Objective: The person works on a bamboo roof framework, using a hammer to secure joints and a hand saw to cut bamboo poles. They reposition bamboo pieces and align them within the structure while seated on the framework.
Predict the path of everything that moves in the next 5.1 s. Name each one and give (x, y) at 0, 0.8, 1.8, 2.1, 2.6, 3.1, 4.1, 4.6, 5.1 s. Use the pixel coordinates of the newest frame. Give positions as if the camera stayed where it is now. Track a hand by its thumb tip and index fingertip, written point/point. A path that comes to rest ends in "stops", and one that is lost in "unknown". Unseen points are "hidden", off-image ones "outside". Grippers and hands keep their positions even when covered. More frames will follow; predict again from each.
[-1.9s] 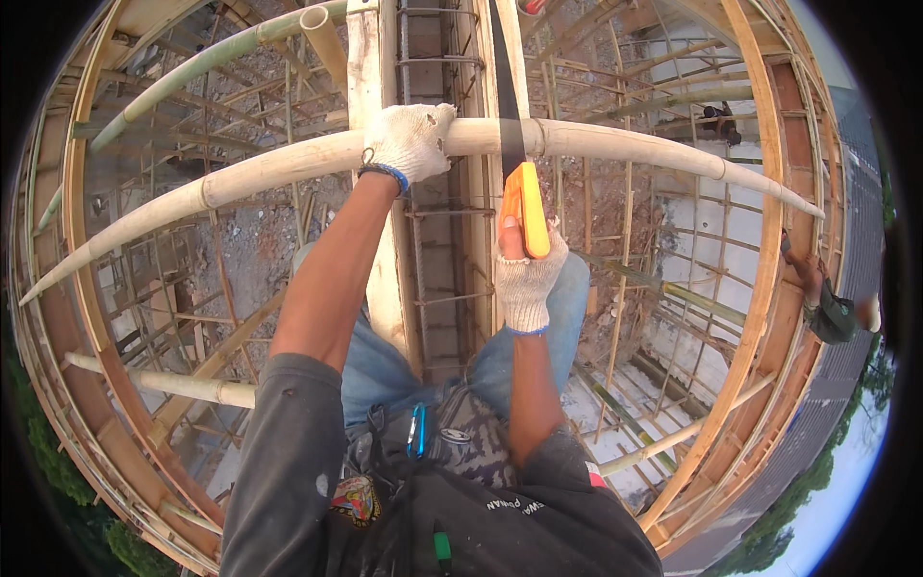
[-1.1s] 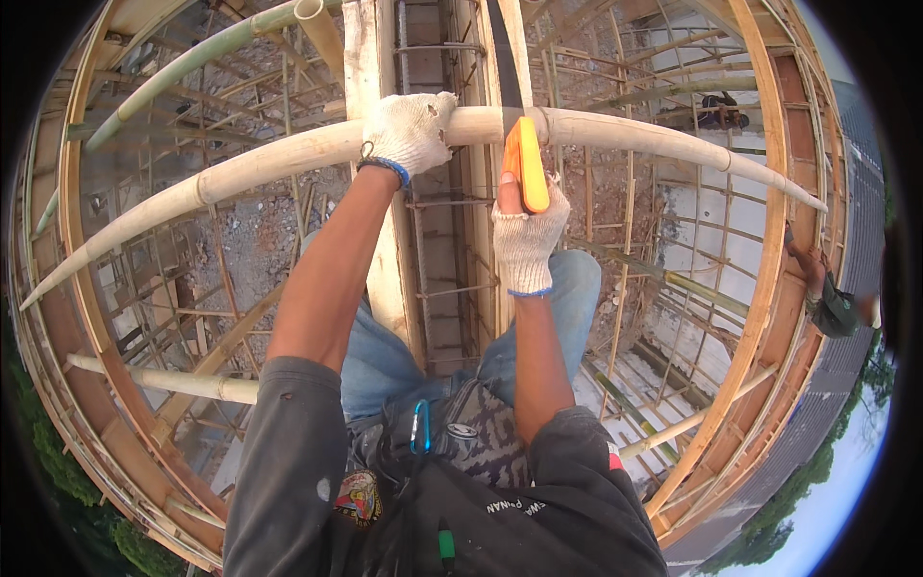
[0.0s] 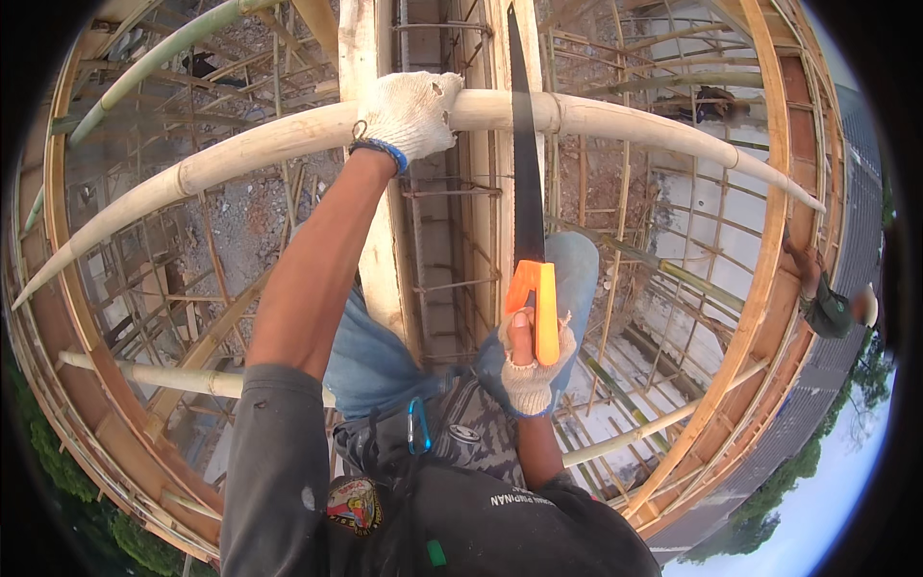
hand saw with orange handle: (529, 216) (522, 175) (531, 152) (533, 153) (534, 148) (546, 97) (535, 186) (536, 136) (549, 82)
pale bamboo pole section with a node at its end: (656, 131) (654, 127) (655, 127) (663, 127) (661, 131) (665, 139) (653, 132) (661, 135) (676, 139)
pale bamboo pole section: (242, 153) (242, 149) (239, 139) (239, 141) (239, 151) (247, 144) (241, 153) (246, 147) (251, 128)
right hand: (523, 283)/(515, 285) (507, 240)/(507, 246) (517, 236)/(517, 240) (529, 223)/(524, 235) (535, 239)/(539, 246) (540, 195)/(540, 202) (537, 229)/(539, 237) (534, 233)/(536, 241) (536, 173)/(535, 187)

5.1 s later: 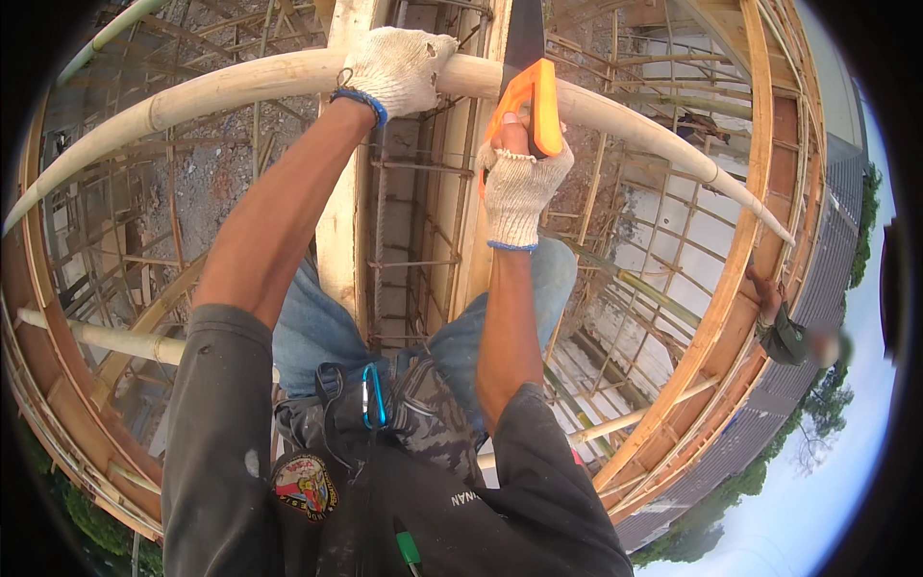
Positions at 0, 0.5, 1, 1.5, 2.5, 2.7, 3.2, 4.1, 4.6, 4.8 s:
hand saw with orange handle: (525, 65) (498, 161) (524, 163) (522, 139) (497, 108) (486, 134) (484, 119) (506, 26) (456, 156) (470, 180)
pale bamboo pole section with a node at its end: (649, 136) (631, 120) (636, 106) (635, 105) (643, 109) (644, 104) (645, 102) (643, 109) (649, 116) (685, 136)
pale bamboo pole section: (219, 89) (211, 95) (198, 80) (198, 81) (205, 76) (199, 73) (211, 65) (203, 63) (199, 68) (183, 97)
left hand: (419, 95)/(435, 59) (414, 79)/(423, 52) (412, 73)/(425, 43) (412, 75)/(421, 43) (414, 78)/(420, 43) (415, 78)/(419, 45) (416, 80)/(417, 49) (414, 75)/(416, 40) (401, 77)/(406, 33) (401, 84)/(406, 34)
right hand: (500, 154)/(498, 168) (479, 239)/(480, 252) (508, 267)/(508, 278) (485, 244)/(489, 252) (463, 196)/(464, 205) (452, 222)/(454, 229) (446, 217)/(450, 227) (465, 94)/(468, 104) (411, 266)/(419, 256) (437, 268)/(444, 263)

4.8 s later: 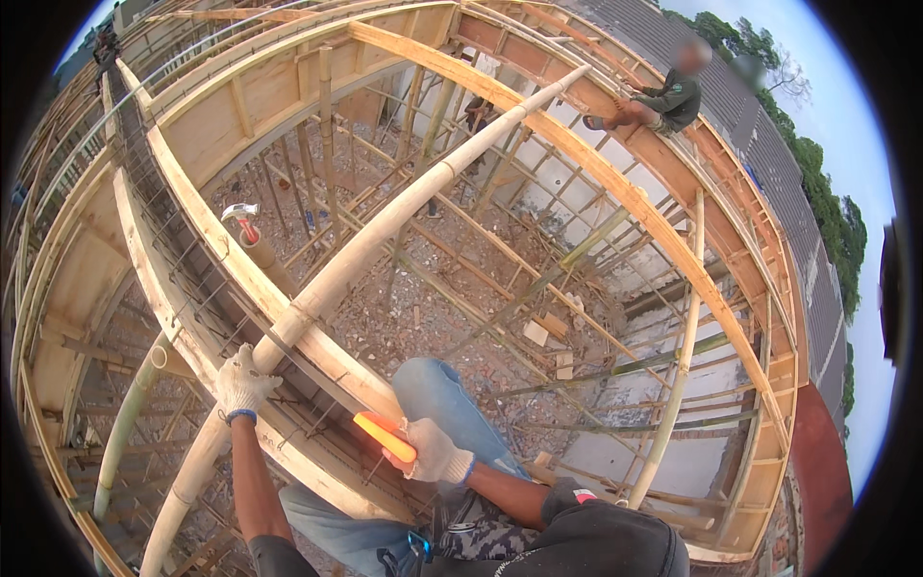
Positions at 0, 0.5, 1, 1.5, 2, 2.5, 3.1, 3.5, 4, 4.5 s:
hand saw with orange handle: (343, 397) (395, 392) (398, 396) (258, 337) (231, 313) (229, 304) stops
pale bamboo pole section with a node at its end: (418, 192) (451, 186) (427, 220) (404, 247) (395, 261) (434, 216) (439, 216) (445, 228) (449, 225) (439, 235)
pale bamboo pole section: (190, 480) (190, 464) (187, 494) (199, 506) (248, 547) (238, 542) (216, 536) (208, 536) (190, 509) (166, 480)
left hand: (276, 382)/(250, 354) (290, 397)/(262, 368) (304, 400)/(274, 372) (306, 390)/(289, 376) (323, 421)/(298, 403) (321, 416)/(296, 397) (328, 438)/(300, 408) (316, 426)/(288, 402) (290, 398)/(261, 378) (250, 357)/(224, 332)
right hand: (385, 452)/(388, 445) (421, 441)/(425, 434) (430, 445)/(436, 442) (308, 387)/(308, 367) (277, 381)/(273, 366) (360, 316)/(400, 289) (356, 289)/(361, 286) (387, 299)/(382, 291) (377, 298)/(377, 293) (387, 291)/(384, 286)

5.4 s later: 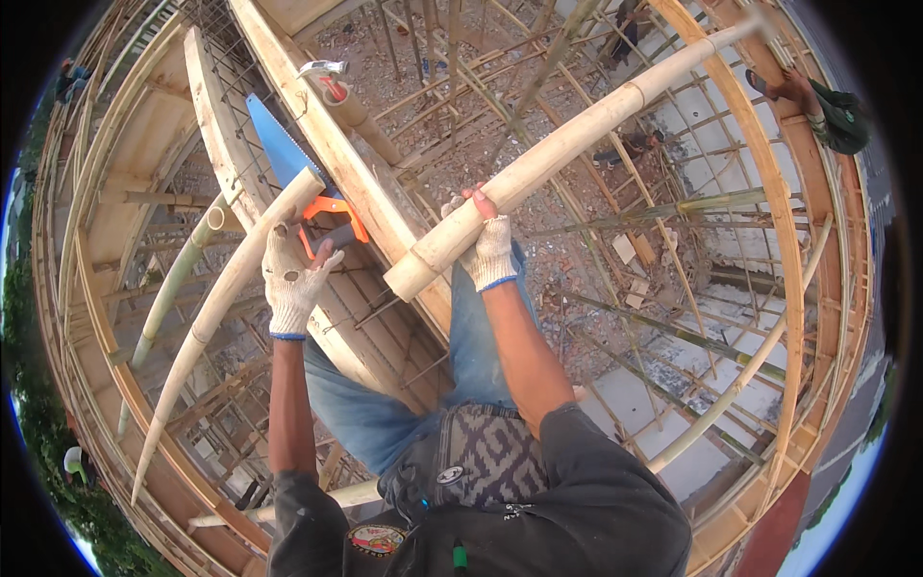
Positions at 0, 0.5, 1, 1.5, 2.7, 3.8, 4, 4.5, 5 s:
pale bamboo pole section with a node at its end: (570, 141) (607, 118) (565, 189) (498, 266) (362, 289) (467, 245) (488, 221) (504, 199) (515, 181)
left hand: (337, 247)/(292, 210) (437, 309)/(404, 258) (354, 434)/(320, 399) (288, 517)/(257, 491) (268, 543)/(237, 530) (230, 508)/(203, 479) (245, 489)/(221, 462) (295, 454)/(271, 438) (309, 412)/(285, 399)
right hand: (477, 192)/(480, 185) (453, 210)/(460, 202) (613, 179)/(572, 171) (546, 206)/(518, 196) (319, 470)/(284, 445) (517, 187)/(487, 188) (529, 170)/(507, 170) (530, 154)/(515, 155) (564, 118)/(553, 122)

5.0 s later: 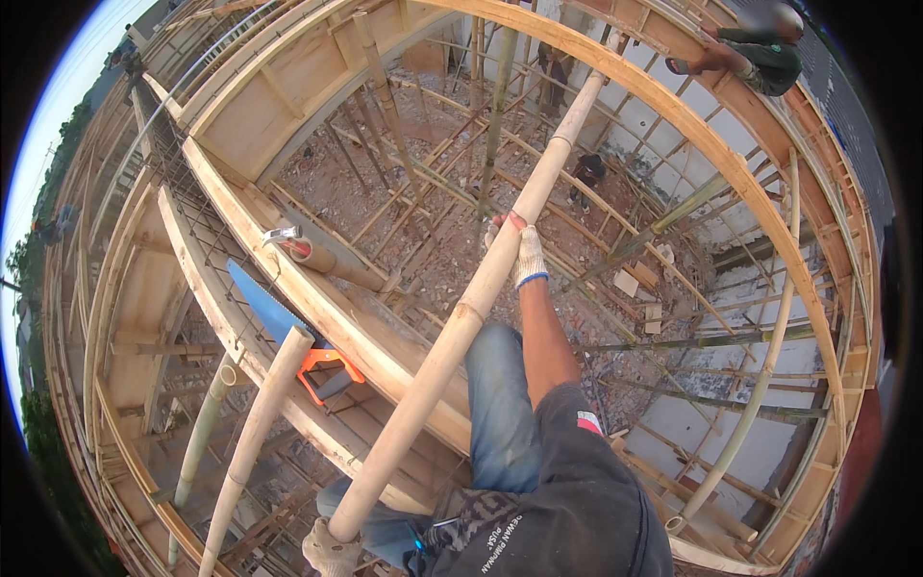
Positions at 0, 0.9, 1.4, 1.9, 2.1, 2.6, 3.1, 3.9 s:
pale bamboo pole section with a node at its end: (483, 291) (492, 263) (500, 240) (511, 203) (512, 197) (492, 239) (487, 247) (504, 213)
left hand: (354, 534)/(330, 526) (385, 501)/(351, 490) (408, 454)/(371, 437) (411, 404)/(383, 391) (417, 382)/(391, 370) (435, 382)/(403, 367) (400, 424)/(378, 416) (426, 428)/(382, 411)
right hand: (511, 212)/(504, 218) (520, 186)/(519, 194) (503, 260)/(471, 262) (472, 248)/(456, 257) (488, 222)/(474, 232) (444, 269)/(453, 274) (440, 281)/(455, 273) (436, 278)/(442, 283)

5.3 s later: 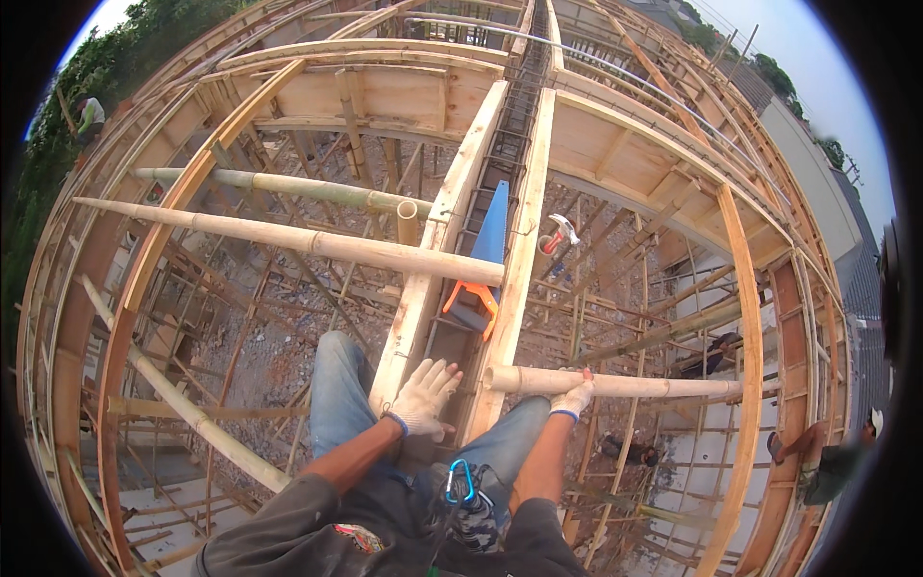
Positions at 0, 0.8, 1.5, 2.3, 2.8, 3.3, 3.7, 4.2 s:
pale bamboo pole section with a node at its end: (632, 387) (630, 384) (617, 383) (613, 382) (616, 384) stops
left hand: (452, 431)/(458, 371) (450, 437)/(454, 369) (435, 414)/(449, 371) stops

